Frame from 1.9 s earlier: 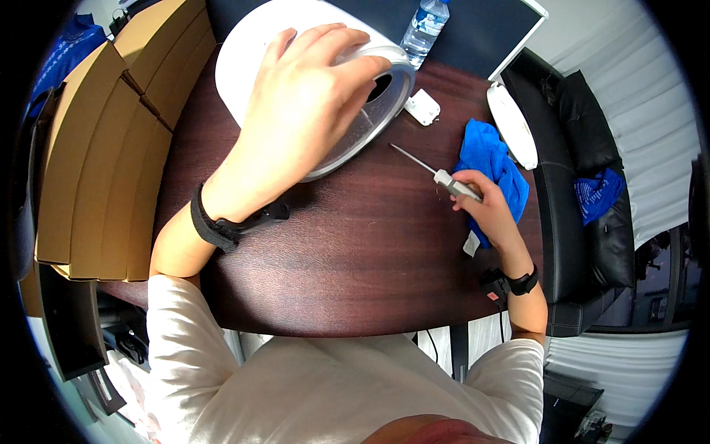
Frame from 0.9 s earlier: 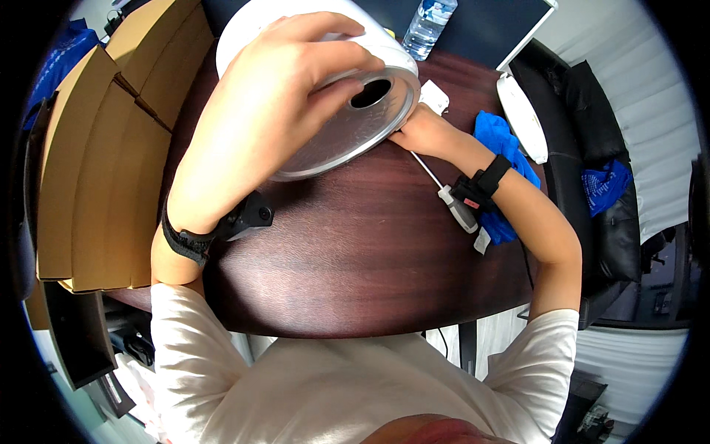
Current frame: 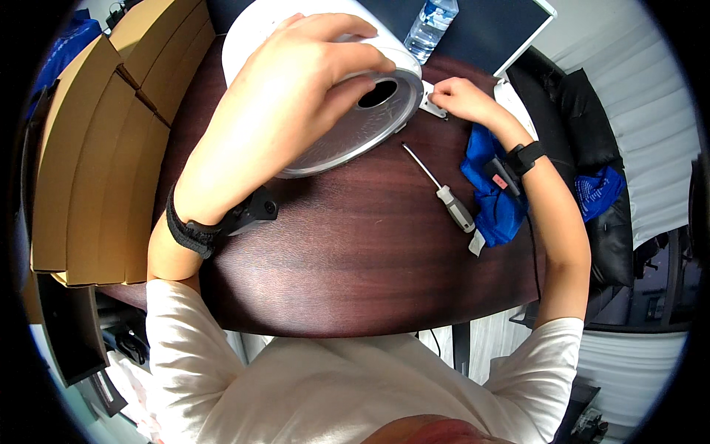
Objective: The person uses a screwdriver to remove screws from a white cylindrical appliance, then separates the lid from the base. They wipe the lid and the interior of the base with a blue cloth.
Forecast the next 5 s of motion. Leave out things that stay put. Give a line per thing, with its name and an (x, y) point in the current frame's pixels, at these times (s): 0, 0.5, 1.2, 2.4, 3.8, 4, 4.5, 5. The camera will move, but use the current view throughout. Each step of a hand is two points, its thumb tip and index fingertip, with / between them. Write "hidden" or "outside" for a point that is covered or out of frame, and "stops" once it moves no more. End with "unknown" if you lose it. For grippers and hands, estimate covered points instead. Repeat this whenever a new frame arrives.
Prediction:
white cylindrical appliance with metal lid: (324, 84) (326, 83) (327, 83) (325, 82) (328, 81) (327, 79) (327, 83) (353, 94)
gray-handled screwdriver: (444, 193) (444, 193) (444, 193) (444, 193) (445, 191) (451, 193) (473, 163) (477, 151)
left hand: (360, 80)/(381, 61) (360, 79)/(381, 62) (363, 80)/(385, 61) (372, 80)/(394, 61) (305, 99)/(355, 13) (291, 94)/(348, 13) (263, 106)/(330, 24) (326, 129)/(382, 35)
right hand: (428, 98)/(435, 104) (445, 100)/(450, 102) (449, 114)/(455, 114) (441, 110)/(444, 108) (443, 207)/(458, 195) (451, 206)/(460, 204) (470, 177)/(448, 177) (475, 162)/(452, 159)

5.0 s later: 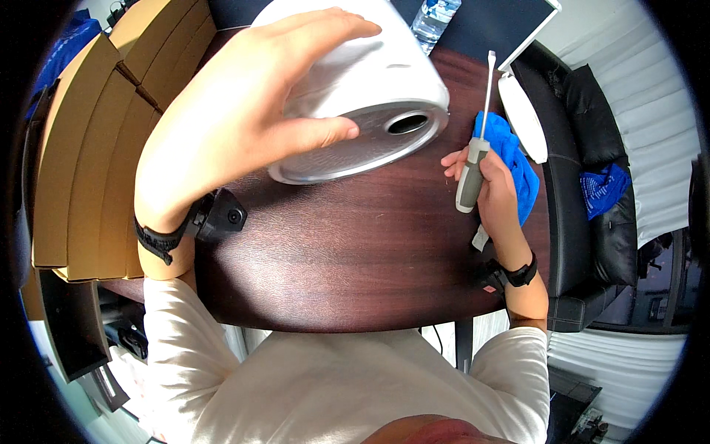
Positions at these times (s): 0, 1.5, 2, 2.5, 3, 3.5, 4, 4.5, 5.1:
white cylindrical appliance with metal lid: (351, 87) (312, 101) (356, 87) (363, 92) (359, 92) (362, 92) (360, 91) (357, 90) (351, 84)
gray-handled screwdriver: (479, 144) (451, 151) (541, 158) (585, 268) (552, 254) (551, 260) (550, 265) (543, 277) (544, 218)
left hand: (324, 123)/(380, 26) (228, 153)/(255, 45) (356, 104)/(402, 26) (379, 104)/(418, 40) (375, 99)/(415, 39) (373, 99)/(416, 39) (371, 96)/(416, 35) (376, 92)/(426, 41) (366, 84)/(410, 25)
right hand: (478, 157)/(454, 154) (431, 157)/(405, 154) (511, 164)/(497, 164) (498, 211)/(483, 209) (492, 202)/(469, 200) (493, 204)/(469, 200) (492, 205)/(475, 201) (488, 203)/(462, 200) (496, 178)/(502, 159)

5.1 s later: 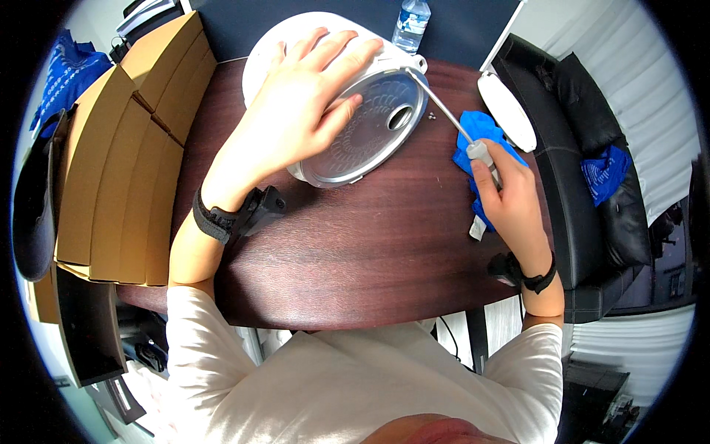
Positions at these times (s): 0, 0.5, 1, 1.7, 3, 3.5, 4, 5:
white cylindrical appliance with metal lid: (335, 95) (333, 94) (325, 98) (325, 99) (320, 97) stops
gray-handled screwdriver: (475, 148) (468, 154) (456, 155) (489, 134) (479, 119) (453, 133) (448, 148) (448, 153)
left hand: (347, 94)/(376, 41) (347, 97)/(373, 42) (333, 103)/(355, 36) (335, 101)/(358, 39) (341, 98)/(363, 37) stops
right hand: (473, 161)/(477, 145) (475, 159)/(452, 167) (460, 155)/(448, 179) (474, 146)/(498, 133) (453, 109)/(487, 122) (438, 107)/(452, 150) (440, 117)/(454, 159) (432, 120)/(448, 163)

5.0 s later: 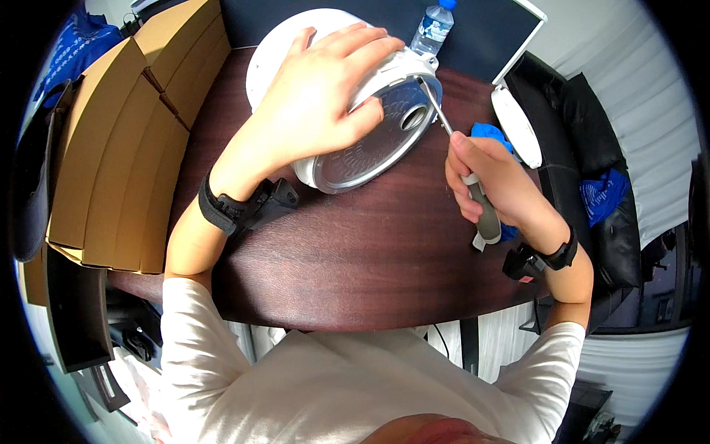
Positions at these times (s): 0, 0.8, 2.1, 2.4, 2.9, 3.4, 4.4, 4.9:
gray-handled screwdriver: (465, 165) (474, 163) (505, 125) (481, 153) (501, 135) (490, 146) (472, 166) (475, 161)
right hand: (452, 132)/(463, 175) (457, 125)/(468, 172) (476, 113)/(488, 126) (459, 123)/(465, 158) (466, 119)/(478, 127) (470, 118)/(464, 131) (453, 130)/(447, 157) (452, 126)/(449, 147)

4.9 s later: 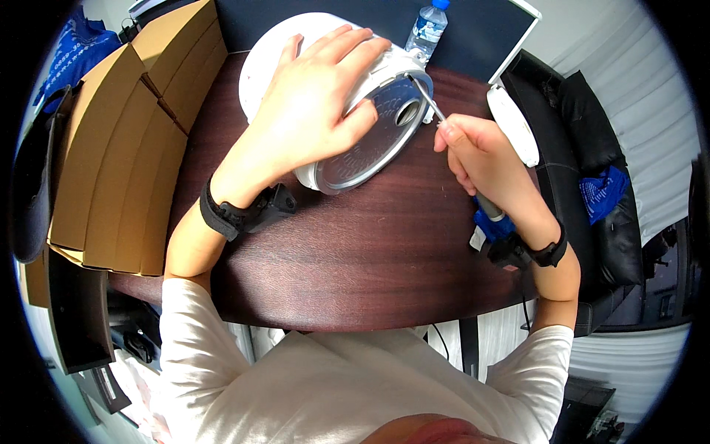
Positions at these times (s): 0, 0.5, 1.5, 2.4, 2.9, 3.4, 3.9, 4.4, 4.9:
gray-handled screwdriver: (466, 159) (497, 124) (467, 151) (492, 126) (465, 152) (467, 154) (464, 156) (495, 123) (492, 128)
right hand: (442, 125)/(439, 146) (467, 110)/(466, 94) (444, 122)/(435, 138) (459, 115)/(456, 107) (441, 123)/(430, 137) (443, 123)/(431, 137) (439, 124)/(427, 137) (464, 106)/(458, 95) (458, 107)/(453, 105)

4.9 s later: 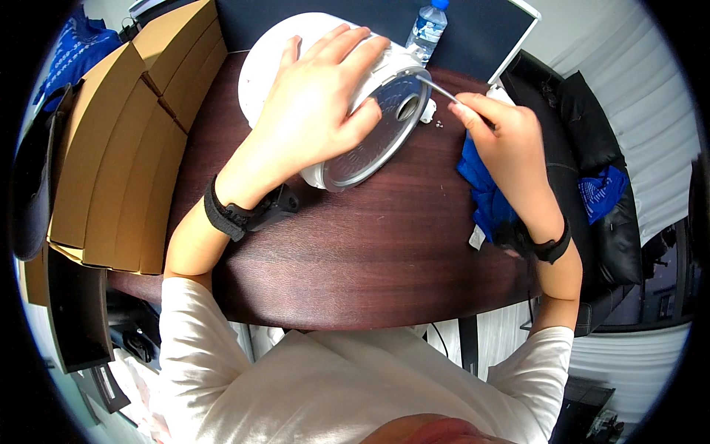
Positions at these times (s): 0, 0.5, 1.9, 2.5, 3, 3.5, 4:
gray-handled screwdriver: (493, 128) (472, 146) (474, 146) (482, 135) (509, 117) (463, 163) (458, 159)
right hand: (458, 107)/(454, 104) (443, 118)/(433, 130) (441, 119)/(433, 129) (452, 115)/(448, 113) (474, 106)/(466, 91) (443, 125)/(423, 142) (435, 123)/(416, 136)

